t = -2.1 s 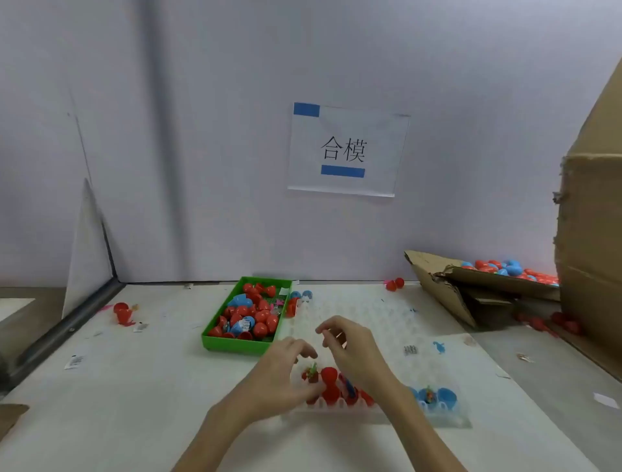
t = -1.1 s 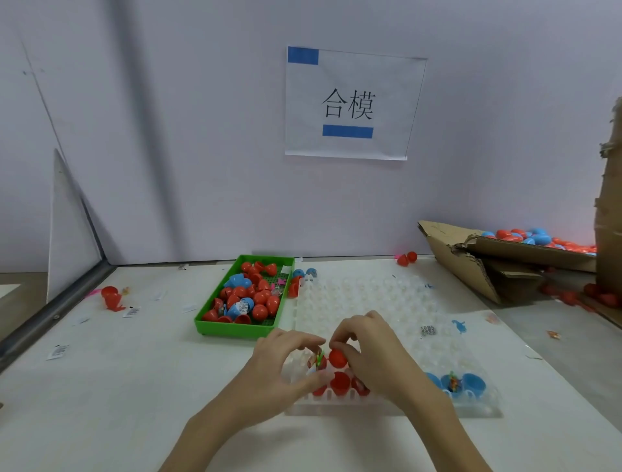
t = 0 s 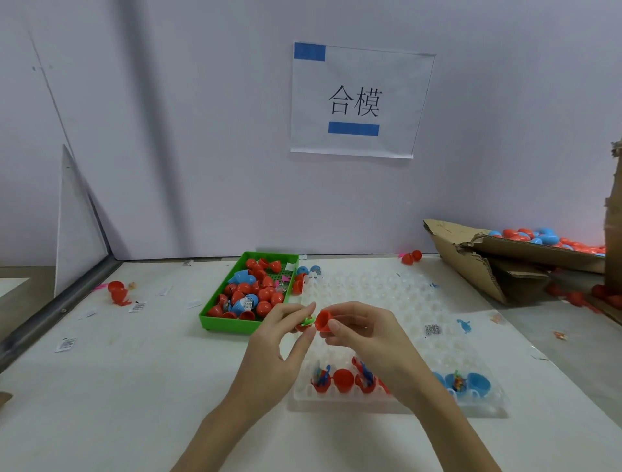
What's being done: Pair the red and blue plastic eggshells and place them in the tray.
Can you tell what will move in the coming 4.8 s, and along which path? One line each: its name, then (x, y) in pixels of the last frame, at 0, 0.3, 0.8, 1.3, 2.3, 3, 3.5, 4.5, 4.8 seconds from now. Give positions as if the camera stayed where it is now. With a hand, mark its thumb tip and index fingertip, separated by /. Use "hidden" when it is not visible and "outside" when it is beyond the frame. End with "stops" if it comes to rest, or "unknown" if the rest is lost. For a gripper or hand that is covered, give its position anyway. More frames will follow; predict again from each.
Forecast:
left hand: (309, 328)/(315, 300) (310, 329)/(318, 298) (312, 326)/(314, 313) (310, 322)/(307, 310) (307, 322)/(310, 308) (310, 325)/(313, 314) (312, 327)/(306, 294) (305, 333)/(298, 299) (311, 331)/(303, 296)
right hand: (329, 321)/(321, 313) (324, 319)/(320, 312) (322, 316)/(320, 302) (318, 318)/(320, 311) (317, 317)/(319, 307) (321, 314)/(320, 307) (321, 314)/(319, 301) (298, 331)/(306, 301) (320, 318)/(317, 300)

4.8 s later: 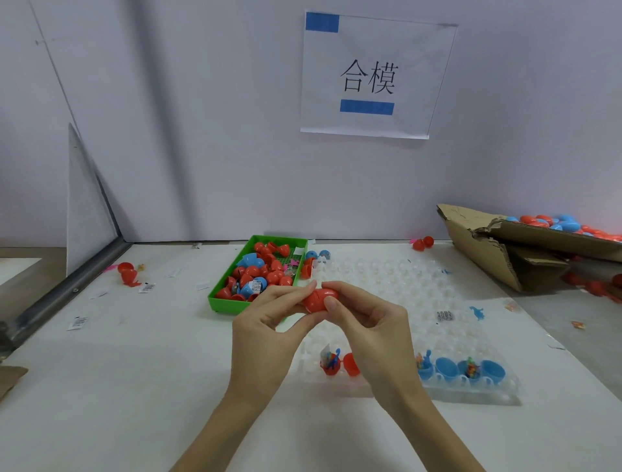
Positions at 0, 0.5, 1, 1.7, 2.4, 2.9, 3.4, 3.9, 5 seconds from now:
left hand: (321, 314)/(314, 278) (319, 306)/(318, 275) (317, 300)/(315, 280) (317, 298)/(329, 294) (318, 294)/(335, 300) (314, 290)/(342, 301) (312, 290)/(333, 294) (314, 291)/(342, 302) (278, 281)/(296, 308)
right hand: (331, 301)/(328, 283) (332, 303)/(331, 282) (307, 318)/(324, 275) (315, 313)/(324, 277) (314, 315)/(327, 274) (320, 315)/(328, 283) (310, 317)/(322, 278) (315, 317)/(320, 283) (436, 216)/(422, 217)

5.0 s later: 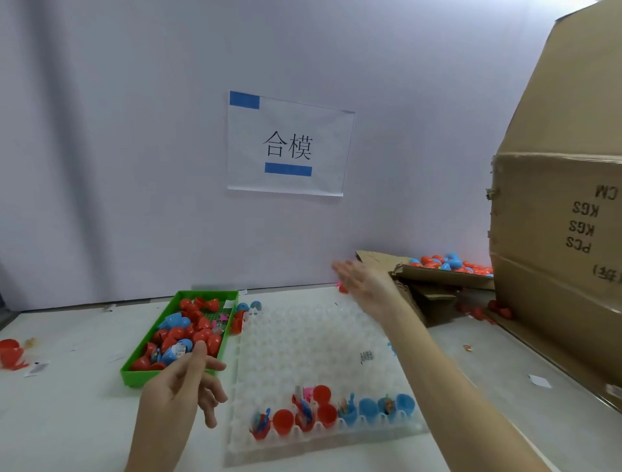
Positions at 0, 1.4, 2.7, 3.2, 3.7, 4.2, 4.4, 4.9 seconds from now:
red plastic eggshell with blue toy: (272, 423) (263, 382) (246, 365) (243, 364) (239, 365) (243, 363) (245, 365) (248, 370)
left hand: (202, 346)/(222, 372) (258, 399)/(262, 384) (242, 372)/(236, 360) (244, 374)/(230, 349) (240, 375)/(229, 351) (233, 357)/(242, 353) (234, 354)/(248, 365) (241, 360)/(253, 371)
right hand: (351, 266)/(340, 266) (266, 387)/(261, 374) (258, 363)/(251, 351) (259, 362)/(252, 349) (253, 364)/(246, 351) (229, 380)/(240, 344) (232, 378)/(245, 356) (235, 383)/(247, 364)

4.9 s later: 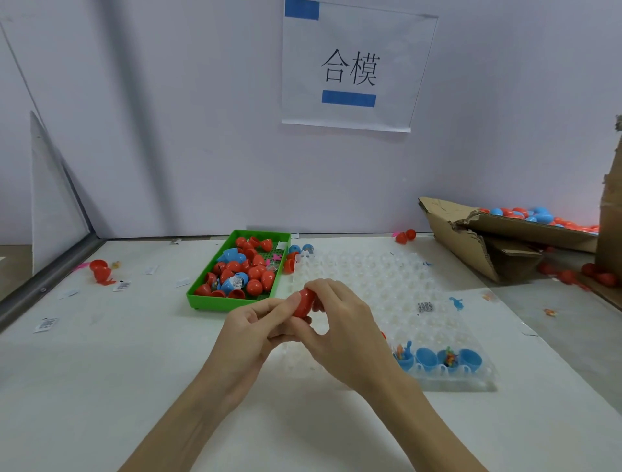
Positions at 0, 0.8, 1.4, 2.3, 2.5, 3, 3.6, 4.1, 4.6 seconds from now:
red plastic eggshell with pink toy: (373, 336) (373, 336) (373, 336) (373, 336) (373, 336) (373, 336) (366, 330) (324, 319) (304, 314)
left hand: (296, 292)/(307, 305) (300, 293)/(322, 306) (292, 292)/(313, 300) (259, 277)/(284, 305) (263, 280)/(284, 307) (278, 289)/(293, 314) (287, 298)/(290, 298) (309, 307)/(311, 308) (300, 303)/(308, 295)
right hand: (289, 314)/(301, 298) (292, 312)/(294, 288) (291, 311)/(291, 273) (389, 234)/(381, 227) (361, 273)/(349, 272) (366, 315)/(357, 318) (370, 314)/(371, 317) (338, 306)/(341, 312) (334, 295)/(321, 299)

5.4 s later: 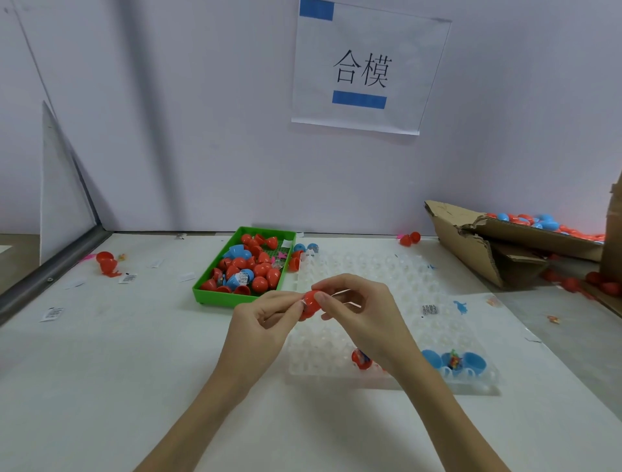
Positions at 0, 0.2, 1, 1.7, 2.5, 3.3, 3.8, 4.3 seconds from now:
left hand: (303, 305)/(311, 291) (301, 303)/(308, 290) (307, 303)/(302, 273) (308, 308)/(302, 276) (304, 315)/(299, 286) (304, 315)/(300, 289) (303, 307)/(310, 280) (308, 294)/(307, 276)
right hand: (320, 295)/(316, 289) (321, 294)/(316, 286) (319, 288)/(311, 277) (320, 289)/(308, 275) (296, 304)/(298, 301) (296, 305)/(296, 302) (296, 302)/(307, 275) (295, 308)/(303, 272)

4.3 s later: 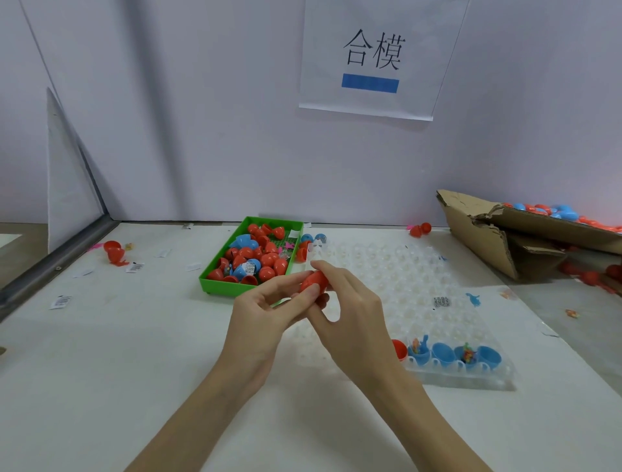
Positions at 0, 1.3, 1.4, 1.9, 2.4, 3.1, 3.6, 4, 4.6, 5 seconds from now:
red plastic eggshell with pink toy: (314, 284) (316, 295) (316, 295) (316, 286) (310, 285) (314, 287) (362, 224) hidden hidden hidden
left hand: (317, 284)/(316, 265) (316, 289)/(316, 289) (310, 285)/(314, 290) (304, 276)/(324, 278) (299, 263)/(326, 274) (310, 276)/(327, 287) (262, 260)/(306, 286) (325, 304)/(325, 315) (360, 347)/(357, 325) (367, 354)/(364, 322)
right hand: (303, 298)/(311, 262) (307, 302)/(306, 285) (302, 301)/(304, 282) (310, 296)/(308, 268) (302, 295)/(307, 263) (306, 294)/(304, 268) (362, 224)/(348, 234) (385, 258)/(378, 259) (391, 339)/(386, 322) (392, 348)/(381, 329)

